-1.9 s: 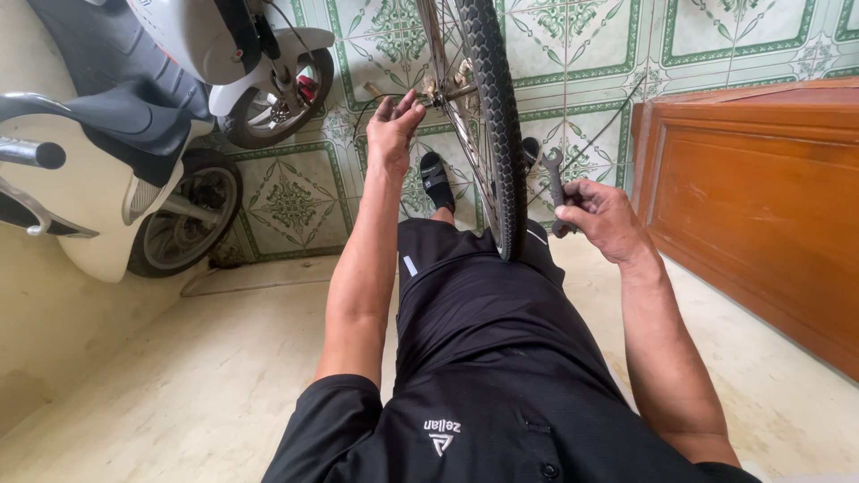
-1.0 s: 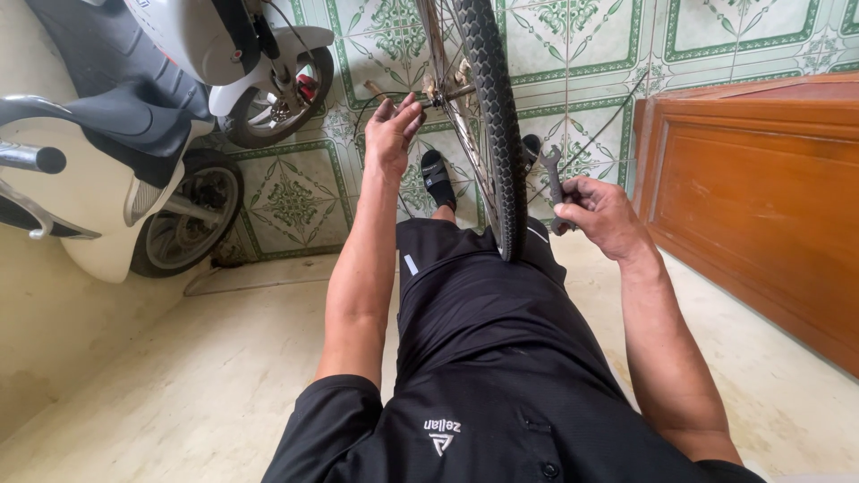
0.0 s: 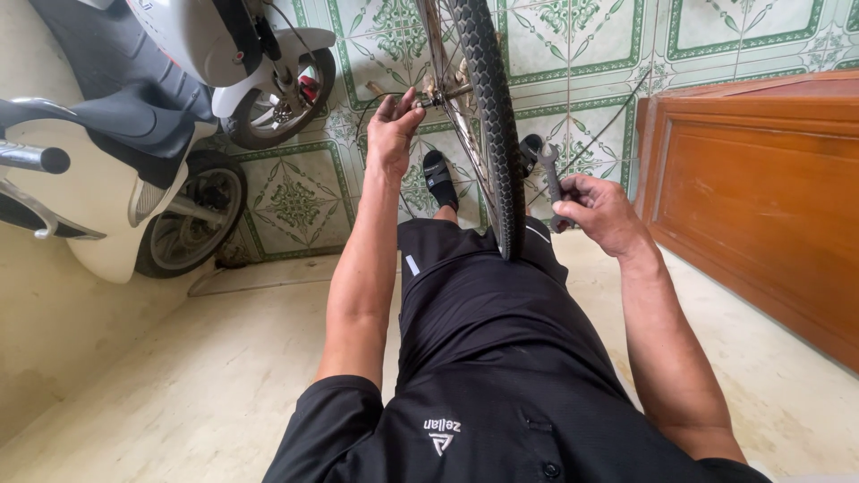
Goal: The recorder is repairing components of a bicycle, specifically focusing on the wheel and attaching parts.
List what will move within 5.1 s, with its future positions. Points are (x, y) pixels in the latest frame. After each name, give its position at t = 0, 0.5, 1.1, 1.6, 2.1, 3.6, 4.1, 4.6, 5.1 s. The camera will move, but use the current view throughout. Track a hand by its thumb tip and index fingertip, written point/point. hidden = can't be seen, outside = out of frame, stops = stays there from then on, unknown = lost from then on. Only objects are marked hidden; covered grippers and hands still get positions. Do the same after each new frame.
dark open-end wrench: (554, 188) (570, 101) (525, 67) (523, 66) (521, 70) (514, 91) (509, 100) (504, 93) (497, 97)
left hand: (417, 109)/(393, 92) (421, 112)/(399, 95) (423, 116)/(394, 111) (426, 120)/(396, 112) (444, 135)/(412, 127) (461, 157)/(432, 142) (382, 99)/(378, 111) (385, 92)/(412, 91) (395, 94)/(418, 93)
right hand: (556, 205)/(550, 194) (544, 118)/(553, 126) (506, 78)/(509, 90) (507, 77)/(513, 92) (513, 79)/(514, 93) (517, 101)/(516, 93) (515, 104)/(519, 95) (505, 98)/(509, 89) (494, 103)/(498, 92)

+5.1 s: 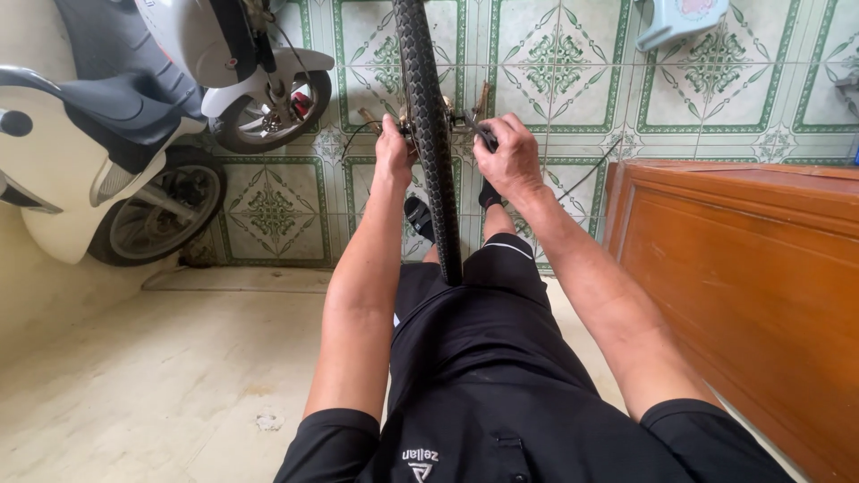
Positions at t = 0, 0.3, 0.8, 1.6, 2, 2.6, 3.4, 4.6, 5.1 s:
dark open-end wrench: (482, 131) (481, 116) (469, 62) (577, 87) (641, 116) (706, 7) outside outside outside
left hand: (387, 115)/(408, 119) (388, 115)/(409, 118) (388, 117)/(413, 123) (394, 109)/(418, 120) (379, 162)/(380, 147) (513, 193)/(511, 203) outside outside outside
right hand: (478, 136)/(483, 127) (473, 115)/(479, 110) (457, 62)/(464, 71) (563, 82)/(559, 96) (633, 105)/(631, 112) outside/(700, 5) outside outside outside

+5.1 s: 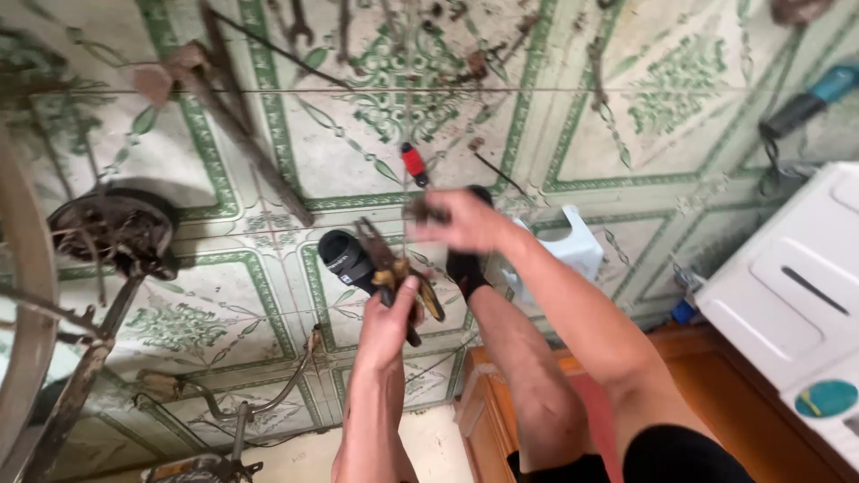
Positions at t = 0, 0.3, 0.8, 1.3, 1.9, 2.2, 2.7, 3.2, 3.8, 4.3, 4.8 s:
dark open-end wrench: (429, 212) (509, 141) (503, 91) (489, 62) (515, 52) (462, 53) (518, 44) (502, 76) outside outside hidden
pliers with yellow and black handles: (393, 275) (394, 277) (388, 259) (348, 257) outside outside outside outside outside outside outside
long metal ring wrench: hidden hidden hidden hidden (586, 81) (586, 81) (586, 81) (586, 81) (586, 81) (586, 81) (551, 34)
left hand: (416, 286)/(424, 286) (406, 278)/(408, 264) (399, 269)/(399, 258) (351, 256)/(344, 232) outside outside outside outside outside outside outside
right hand: (416, 237)/(419, 217) (494, 145)/(500, 147) (493, 97)/(498, 95) (482, 70)/(487, 66) (500, 81)/(512, 62) (463, 77)/(478, 62) (510, 70)/(529, 57) (500, 90)/(504, 79) outside outside (482, 50)/outside

